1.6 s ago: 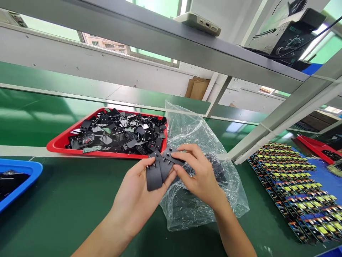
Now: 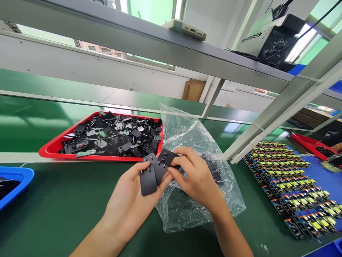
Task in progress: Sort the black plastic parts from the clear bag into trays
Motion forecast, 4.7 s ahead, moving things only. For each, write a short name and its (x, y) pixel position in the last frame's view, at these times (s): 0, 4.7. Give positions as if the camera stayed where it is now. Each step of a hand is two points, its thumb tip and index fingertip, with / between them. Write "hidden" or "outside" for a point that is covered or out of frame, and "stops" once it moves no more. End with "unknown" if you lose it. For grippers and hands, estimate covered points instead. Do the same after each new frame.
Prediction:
left hand: (152, 164)/(158, 157) (137, 226)/(146, 202)
right hand: (172, 168)/(170, 167) (192, 191)/(196, 178)

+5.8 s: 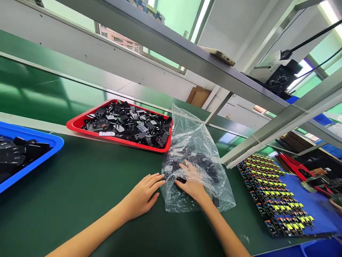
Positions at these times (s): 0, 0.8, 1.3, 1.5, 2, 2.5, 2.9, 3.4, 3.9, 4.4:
bunch of black plastic parts: hidden (192, 187) (194, 212) (180, 202) (164, 200) (163, 197) (159, 195) (154, 188) stops
flat black plastic part: hidden hidden hidden hidden hidden hidden (182, 183) (176, 179) (176, 179) (174, 181)
left hand: (156, 192)/(166, 184) (157, 189)/(166, 184) (174, 191)/(178, 191) (173, 183)/(181, 193) (164, 183)/(172, 187) (161, 184)/(171, 184) (161, 179)/(171, 179) (156, 174)/(167, 172) stops
right hand: (177, 181)/(180, 164) (185, 170)/(185, 169) (197, 197)/(191, 197) (181, 201)/(179, 195) (160, 212)/(161, 188) (171, 197)/(171, 189) (185, 175)/(183, 181) (183, 178)/(183, 175) (182, 179)/(182, 174) (181, 182)/(180, 175)

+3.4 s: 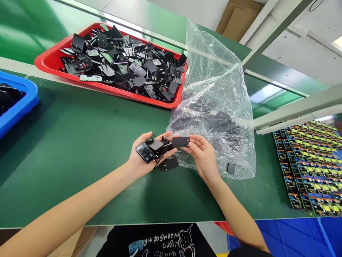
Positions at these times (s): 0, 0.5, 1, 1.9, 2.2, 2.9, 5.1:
bunch of black plastic parts: (153, 149) (152, 149) (153, 150) (152, 144) (153, 145) (156, 150) (164, 161)
flat black plastic part: (169, 164) (169, 164) (169, 164) (171, 167) (176, 160) (190, 147) hidden
left hand: (155, 133)/(170, 133) (154, 132)/(168, 131) (154, 133)/(170, 132) (151, 129)/(166, 125) (151, 129)/(167, 126) (156, 134)/(171, 133) (157, 146)/(173, 148)
right hand: (189, 142)/(190, 138) (189, 144)/(189, 137) (186, 147)/(186, 138) (175, 170)/(173, 159) (178, 165)/(180, 156) (199, 147)/(196, 141) unknown

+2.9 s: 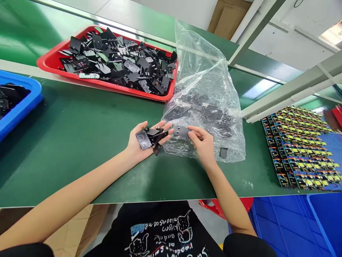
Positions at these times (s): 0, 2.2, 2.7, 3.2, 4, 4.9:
bunch of black plastic parts: (151, 138) (159, 148) (159, 148) (164, 157) (158, 149) (159, 151)
small stack of black plastic parts: hidden hidden hidden (185, 148) (183, 138) (178, 142)
left hand: (150, 123)/(164, 122) (152, 136)/(166, 136) (152, 136)/(167, 136) (160, 142)/(173, 146) (161, 134)/(175, 137) (163, 137)/(171, 142)

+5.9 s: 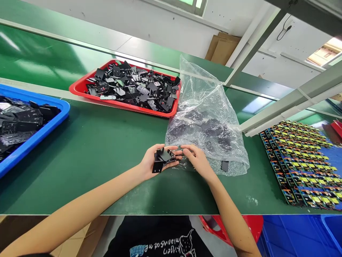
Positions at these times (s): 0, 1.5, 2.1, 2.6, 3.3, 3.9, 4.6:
small stack of black plastic parts: hidden (192, 163) (193, 163) (193, 163) (193, 162) (182, 167) (190, 158)
right hand: (183, 150)/(180, 148) (187, 151)/(185, 150) (185, 151)/(185, 141) (189, 150)/(187, 143) (196, 142)/(195, 150) (172, 164)/(166, 164) (183, 153)/(178, 152)

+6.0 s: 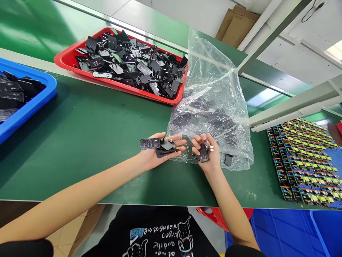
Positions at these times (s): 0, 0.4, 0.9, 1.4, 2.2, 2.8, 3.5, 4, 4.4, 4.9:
bunch of black plastic parts: (161, 147) (162, 148) (155, 150) (167, 150) (166, 150) (167, 149) (169, 152) (167, 149) (169, 154) (172, 155)
small stack of black plastic parts: (203, 153) (199, 154) (196, 154) (195, 154) (193, 155) (198, 154) (188, 156) (185, 158) (193, 162) (200, 162)
left hand: (167, 134)/(181, 137) (168, 135)/(181, 137) (169, 137)/(179, 141) (169, 138)/(180, 138) (168, 138)/(180, 136) (169, 137)/(182, 137) (173, 141)/(181, 141) (176, 145)/(180, 148) (180, 160)/(183, 150) (183, 161)/(187, 151)
right hand: (206, 135)/(204, 142) (192, 142)/(192, 141) (160, 157)/(154, 144) (188, 148)/(186, 138) (185, 150)/(185, 139) (205, 142)/(195, 139) (174, 153)/(176, 151) (170, 159)/(173, 159) (181, 157)/(184, 162) (196, 155)/(196, 161)

